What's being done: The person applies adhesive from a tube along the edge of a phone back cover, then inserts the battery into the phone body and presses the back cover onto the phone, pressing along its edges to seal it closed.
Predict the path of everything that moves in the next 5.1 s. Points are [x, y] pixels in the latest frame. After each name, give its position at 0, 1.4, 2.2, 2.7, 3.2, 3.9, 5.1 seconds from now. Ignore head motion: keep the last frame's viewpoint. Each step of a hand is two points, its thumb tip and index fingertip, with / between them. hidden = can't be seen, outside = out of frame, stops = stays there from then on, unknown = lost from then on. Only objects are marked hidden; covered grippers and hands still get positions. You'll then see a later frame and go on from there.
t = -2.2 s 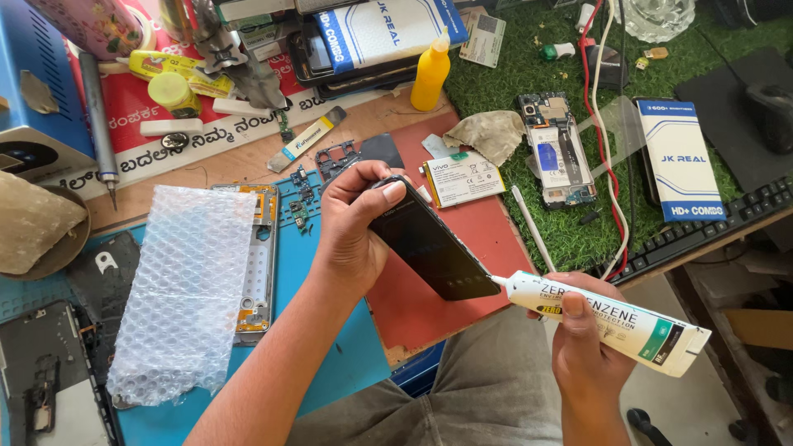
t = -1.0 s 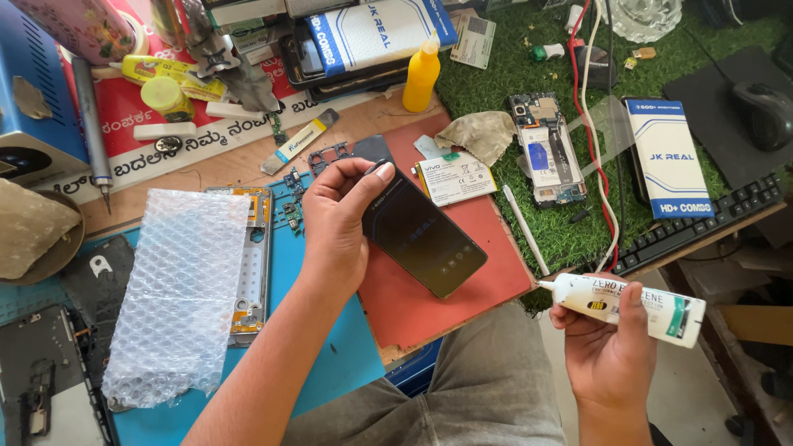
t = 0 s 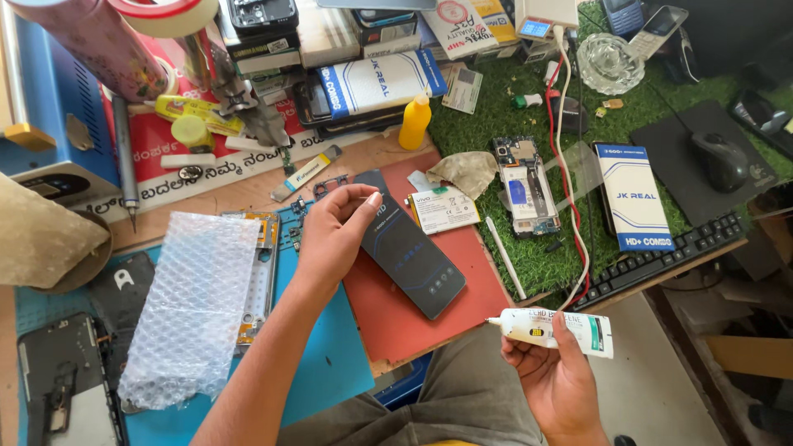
black smartphone with open back: [408, 254] [417, 286] stops
white adhesive tube: [555, 331] [559, 333] [555, 333] [550, 307] [543, 290] [542, 285] [534, 285]
left hand: [377, 198]/[379, 196] [385, 208]/[367, 224] [397, 215]/[381, 212] [404, 221]/[399, 215] [394, 226]/[403, 217] [387, 229]/[406, 220] [402, 216]/[409, 194]
right hand: [564, 317]/[521, 315] [569, 321]/[535, 320] [566, 320]/[531, 320] [565, 294]/[522, 296] [560, 275]/[518, 278] [557, 271]/[514, 275] [546, 271]/[506, 275]

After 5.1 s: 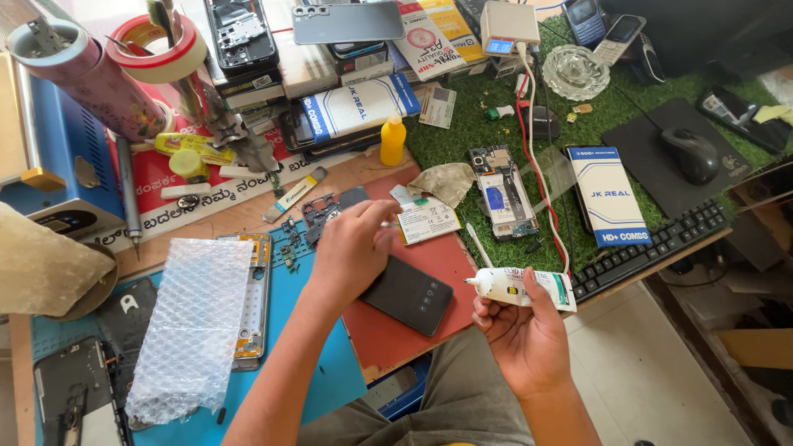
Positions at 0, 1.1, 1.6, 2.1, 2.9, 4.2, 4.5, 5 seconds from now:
white adhesive tube: [524, 287] [516, 284] [516, 285] [518, 286] [523, 290] [504, 279] stops
small white tube cap: [387, 224] [427, 282] [427, 282] [427, 283] [426, 286] [434, 272] [427, 269] [423, 264]
left hand: [392, 229]/[396, 208] [433, 291]/[428, 268] [433, 292]/[428, 269] [434, 293]/[429, 269] [434, 296]/[430, 273] [429, 270]/[427, 270] [433, 281]/[433, 262] [427, 272]/[427, 260]
right hand: [534, 273]/[496, 279] [522, 273]/[489, 276] [521, 274]/[486, 277] [521, 276]/[490, 276] [519, 281]/[498, 276] [489, 273]/[469, 266] [484, 273]/[466, 267] [481, 269]/[461, 260]

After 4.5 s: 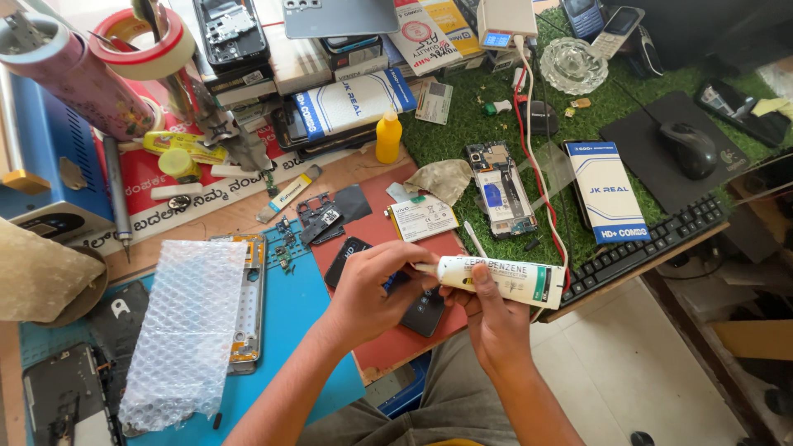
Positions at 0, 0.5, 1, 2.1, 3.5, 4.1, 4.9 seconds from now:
white adhesive tube: [501, 279] [498, 275] [500, 272] [497, 292] [150, 184] [155, 212] [155, 212]
small white tube cap: [425, 268] [420, 263] [429, 258] [419, 296] hidden hidden hidden
bubble wrap sleeve: [185, 334] [185, 334] [185, 334] [185, 334] [197, 332] [161, 334] [161, 334]
left hand: [431, 280]/[431, 261] [425, 270]/[424, 258] [428, 255]/[433, 252] [414, 309]/[414, 291] [157, 171]/[126, 178] [397, 351]/[388, 345] [420, 396]/[409, 392]
right hand: [482, 270]/[464, 264] [479, 266]/[459, 257] [484, 264]/[461, 252] [469, 290]/[454, 284] [443, 334]/[467, 271] [400, 381]/[391, 329] [429, 371]/[428, 366]

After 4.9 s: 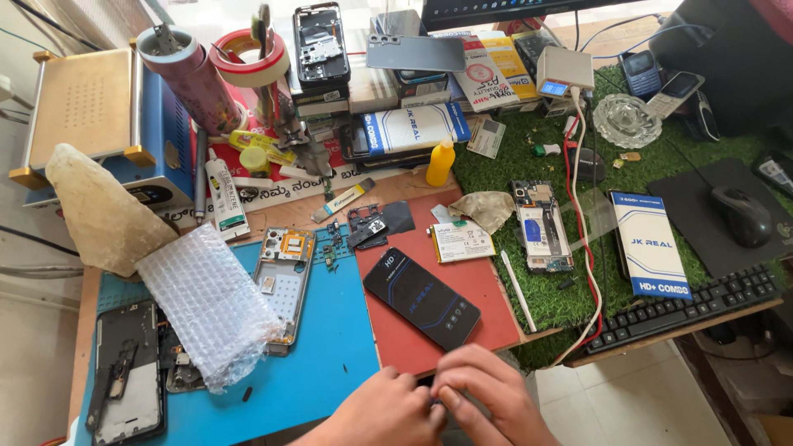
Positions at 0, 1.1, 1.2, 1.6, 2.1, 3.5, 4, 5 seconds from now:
black smartphone with open back: [421, 299] [407, 291] [408, 291] [422, 293] [416, 346] [428, 366] [401, 357] [393, 319]
left hand: [429, 421]/[418, 414] [428, 429]/[433, 404] [431, 417]/[420, 386] [405, 359]/[382, 319] [432, 354]/[408, 311] [445, 369]/[426, 328] [379, 365]/[375, 310] [395, 324]/[403, 294]
right hand: [444, 392]/[444, 387] [418, 334]/[433, 272] [420, 333]/[437, 269] [427, 338]/[463, 280] [448, 363]/[463, 322] [451, 354]/[451, 334] [428, 408]/[434, 355] [473, 257]/[473, 217]

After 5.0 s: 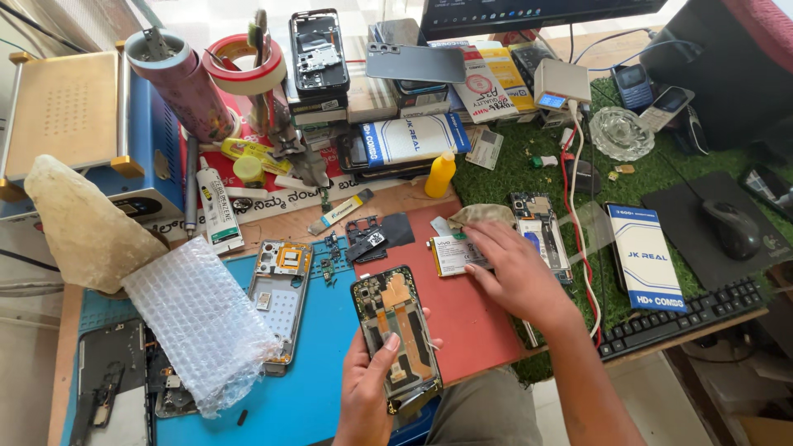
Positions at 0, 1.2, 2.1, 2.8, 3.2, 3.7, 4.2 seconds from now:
black smartphone with open back: [396, 338] [398, 315] [408, 327] [410, 337] [412, 338] [414, 338] [419, 338]
Vivo phone battery: [456, 254] [422, 346] [418, 345] [418, 354] [419, 358] stops
left hand: [393, 337]/[400, 306] [386, 335]/[396, 301] [395, 337]/[405, 306] [412, 341]/[412, 308] [412, 344]/[411, 313] [414, 342]/[408, 319] [421, 346]/[417, 322]
right hand: [469, 267]/[469, 227] [448, 344]/[461, 333] [433, 348]/[445, 332] [462, 356]/[467, 328] [458, 355]/[462, 347] [456, 354]/[460, 349] [453, 328]/[447, 305]

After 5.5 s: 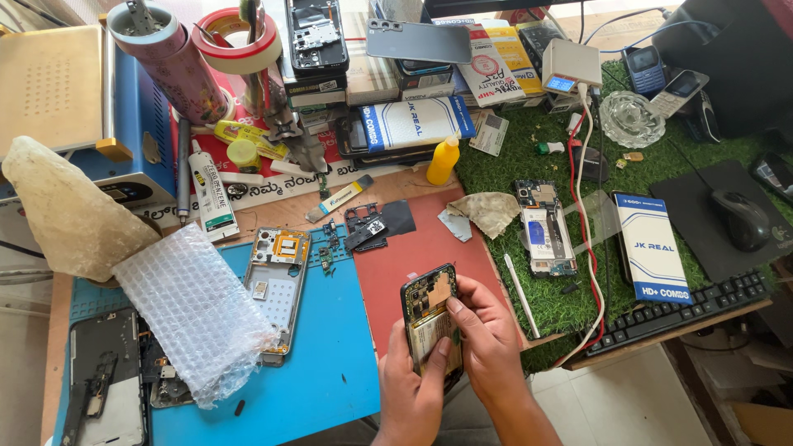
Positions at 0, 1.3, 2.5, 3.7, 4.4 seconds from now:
black smartphone with open back: [432, 325] [440, 327] [442, 329] [436, 321] [420, 295]
Vivo phone battery: [432, 339] [440, 343] [442, 347] [437, 339] [425, 308]
left hand: [445, 341]/[431, 317] [452, 350]/[436, 321] [454, 352]/[439, 323] [444, 350]/[423, 306] [432, 307]/[415, 278]
right hand: [453, 302]/[443, 280] [468, 310]/[454, 288] [470, 316]/[457, 289] [460, 300]/[444, 276] [452, 297]/[453, 252]

